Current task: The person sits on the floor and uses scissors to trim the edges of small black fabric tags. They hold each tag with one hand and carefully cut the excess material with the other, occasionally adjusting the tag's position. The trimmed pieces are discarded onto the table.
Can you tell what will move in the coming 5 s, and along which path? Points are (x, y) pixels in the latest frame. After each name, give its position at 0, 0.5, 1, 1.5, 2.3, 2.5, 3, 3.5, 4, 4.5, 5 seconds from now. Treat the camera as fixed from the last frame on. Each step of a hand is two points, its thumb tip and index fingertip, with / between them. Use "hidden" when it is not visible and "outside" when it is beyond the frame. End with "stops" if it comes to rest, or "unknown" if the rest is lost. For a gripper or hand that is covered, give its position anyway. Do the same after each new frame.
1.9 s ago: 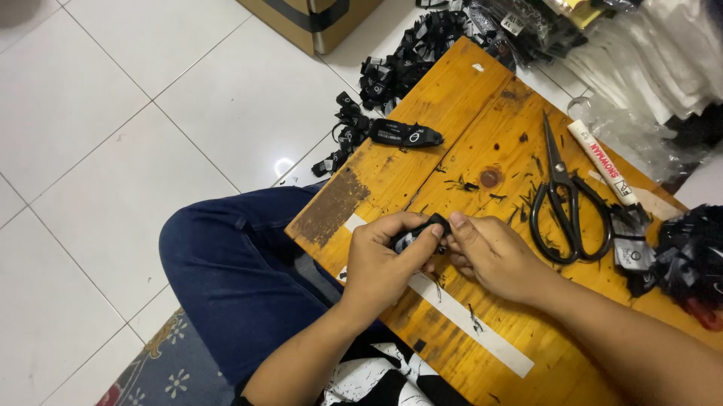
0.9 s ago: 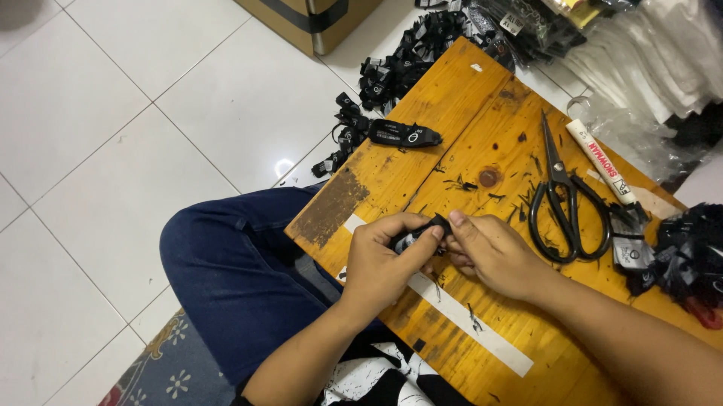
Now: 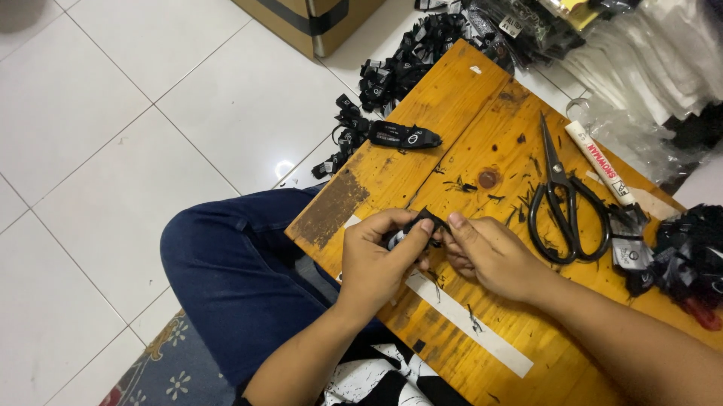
bunch of black fabric tags: (417, 227) (415, 226) (416, 227) (416, 228) (418, 234) (418, 233) (419, 231) (423, 239) (426, 220) (435, 223) (432, 245)
small black thread snips: (445, 228) (444, 228) (444, 227) (444, 226) (445, 227) (446, 227) (480, 209) (483, 255) (502, 222) (505, 214) (507, 223)
left hand: (428, 225)/(429, 224) (428, 223)/(429, 223) (428, 225)/(429, 224) (428, 225)/(428, 225) (437, 228)/(440, 228) (438, 229)/(438, 228) (434, 229)/(435, 228) (411, 217)/(434, 208) (423, 225)/(407, 175) (430, 228)/(422, 220) (433, 235)/(431, 226)
right hand: (454, 211)/(465, 259) (452, 210)/(465, 264) (454, 210)/(467, 263) (455, 210)/(470, 261) (451, 210)/(468, 262) (452, 209)/(469, 262) (461, 214)/(450, 228) (438, 258)/(441, 256) (451, 228)/(463, 218) (456, 225)/(464, 217) (449, 230)/(457, 220)

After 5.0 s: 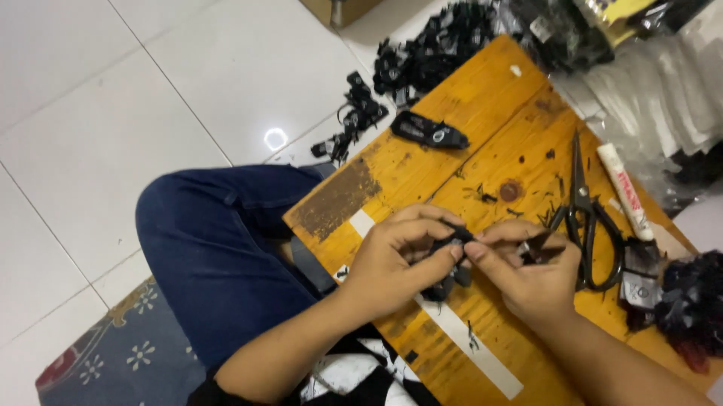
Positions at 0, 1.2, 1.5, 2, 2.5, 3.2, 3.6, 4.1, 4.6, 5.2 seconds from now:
bunch of black fabric tags: (450, 259) (430, 242) (428, 243) (428, 242) (432, 242) (432, 245) stops
small black thread snips: (534, 248) (463, 243) (460, 238) (461, 238) (462, 239) (461, 239) (462, 238) (464, 239) (465, 238) (502, 259)
left hand: (457, 251)/(455, 241) (441, 233)/(446, 233) (443, 233)/(445, 236) (442, 233)/(446, 233) (444, 235)/(448, 235) (446, 239)/(448, 241) (446, 239)/(448, 241) (449, 239)/(451, 244) (450, 239)/(452, 242) (426, 221)/(456, 222)
right hand: (467, 244)/(478, 235) (467, 236)/(469, 271) (466, 238)/(473, 272) (466, 236)/(476, 272) (470, 235)/(476, 272) (468, 234)/(478, 273) (469, 233)/(480, 272) (468, 234)/(480, 271) (472, 233)/(482, 271) (461, 257)/(459, 253)

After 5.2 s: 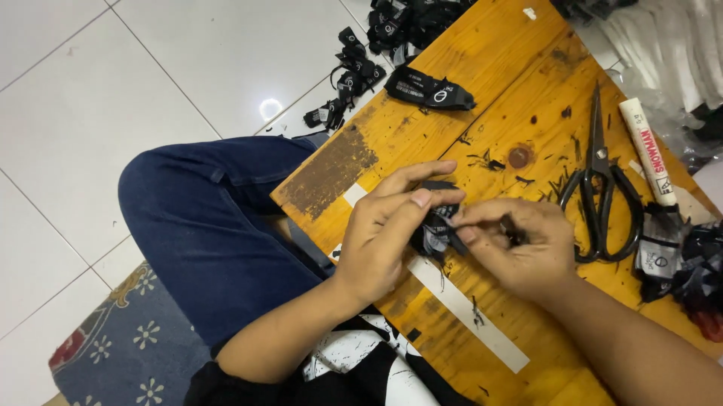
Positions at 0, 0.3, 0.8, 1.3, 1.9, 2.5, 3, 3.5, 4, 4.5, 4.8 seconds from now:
bunch of black fabric tags: (437, 223) (445, 215) (449, 221) (459, 222) (448, 226) (440, 228) (434, 225) (413, 200) (392, 196) (392, 193) (396, 198)
small black thread snips: (512, 232) (503, 239) (530, 204) (535, 217) (517, 208) (518, 202) (528, 190) (518, 222) (505, 245) (548, 237) (632, 163)
left hand: (427, 195)/(460, 194) (445, 212)/(443, 160) (438, 203)/(430, 152) (464, 227)/(471, 206) (454, 222)/(456, 227) (459, 223)/(463, 229) (445, 197)/(444, 214) (397, 167)/(405, 178) (370, 163)/(381, 164) (370, 159)/(378, 160) (375, 165)/(386, 167)
right hand: (465, 231)/(464, 227) (468, 239)/(455, 242) (466, 206)/(476, 203) (476, 219)/(479, 213) (470, 221)/(473, 215) (474, 209)/(468, 199) (493, 198)/(475, 202) (450, 228)/(452, 227) (466, 256)/(445, 281) (510, 255)/(492, 286) (611, 144)/(567, 181)

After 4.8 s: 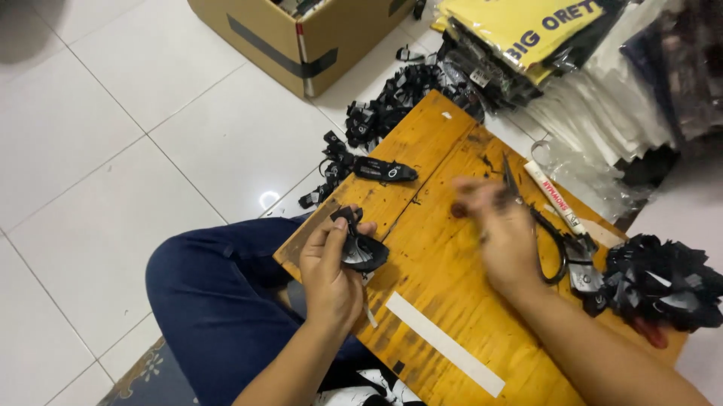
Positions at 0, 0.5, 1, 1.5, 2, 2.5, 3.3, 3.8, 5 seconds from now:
bunch of black fabric tags: (360, 244) (361, 240) (369, 245) (375, 244) (366, 244) (387, 239) (384, 239) (391, 234) (391, 235)
small black thread snips: (500, 201) (465, 215) (462, 210) (462, 210) (454, 217) (459, 212) (428, 236) stops
left hand: (343, 222)/(352, 222) (345, 219)/(350, 229) (354, 222)/(355, 235) (364, 222)/(368, 231) (351, 219)/(358, 233) (390, 215)/(388, 224) (391, 224)/(398, 247) (400, 226)/(407, 243) (400, 225)/(408, 238)
right hand: (484, 190)/(470, 218) (442, 215)/(436, 230) (451, 198)/(437, 220) (480, 182)/(435, 205) (471, 195)/(429, 217) (479, 186)/(434, 204) (434, 226)/(437, 261) (432, 230)/(437, 267) (427, 226)/(440, 261)

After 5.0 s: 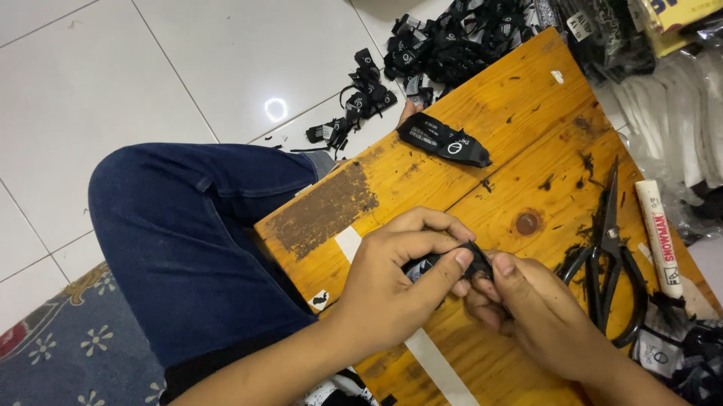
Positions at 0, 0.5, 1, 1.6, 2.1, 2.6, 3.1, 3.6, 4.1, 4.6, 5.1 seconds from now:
bunch of black fabric tags: (446, 263) (445, 263) (447, 263) (444, 261) (444, 262) (458, 273) (458, 290) (465, 279) (466, 286) (446, 279) (448, 282)
small black thread snips: (485, 266) (484, 266) (488, 266) (484, 266) (486, 264) (543, 258) (528, 303) (549, 259) (548, 264) (508, 269) (484, 267)
left hand: (466, 253)/(472, 277) (467, 254)/(473, 274) (465, 255)/(471, 278) (466, 258)/(472, 270) (464, 257)/(471, 276) (467, 273)/(473, 263) (466, 262)/(486, 255) (472, 279)/(468, 212) (489, 286)/(478, 267) (465, 263)/(468, 272) (468, 259)/(474, 267)
right hand: (497, 253)/(497, 304) (496, 257)/(499, 305) (501, 252)/(499, 306) (496, 252)/(497, 308) (498, 252)/(505, 309) (492, 272)/(492, 254) (467, 313)/(470, 305) (489, 273)/(499, 258) (493, 274)/(497, 271) (522, 251)/(495, 297) (497, 262)/(504, 307)

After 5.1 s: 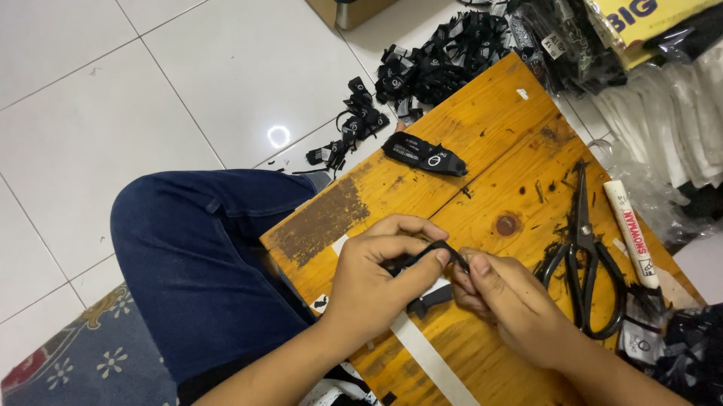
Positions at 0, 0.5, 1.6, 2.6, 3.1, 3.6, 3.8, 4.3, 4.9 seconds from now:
bunch of black fabric tags: (427, 275) (425, 274) (426, 278) (430, 282) (431, 284) (434, 285) stops
small black thread snips: (462, 263) (461, 261) (461, 263) (462, 264) (462, 265) (463, 265) (463, 266) (466, 259) (506, 271)
left hand: (443, 254)/(449, 260) (442, 253)/(448, 257) (442, 256)/(447, 265) (449, 262)/(450, 272) (451, 265)/(451, 274) (453, 267)/(454, 274) (456, 271)/(457, 274) (454, 266)/(455, 273) (437, 250)/(459, 251)
right hand: (472, 257)/(483, 298) (472, 257)/(488, 298) (471, 258)/(489, 298) (470, 261)/(491, 301) (471, 261)/(493, 302) (471, 259)/(492, 302) (471, 260)/(491, 303) (477, 256)/(482, 302) (462, 277)/(453, 268)

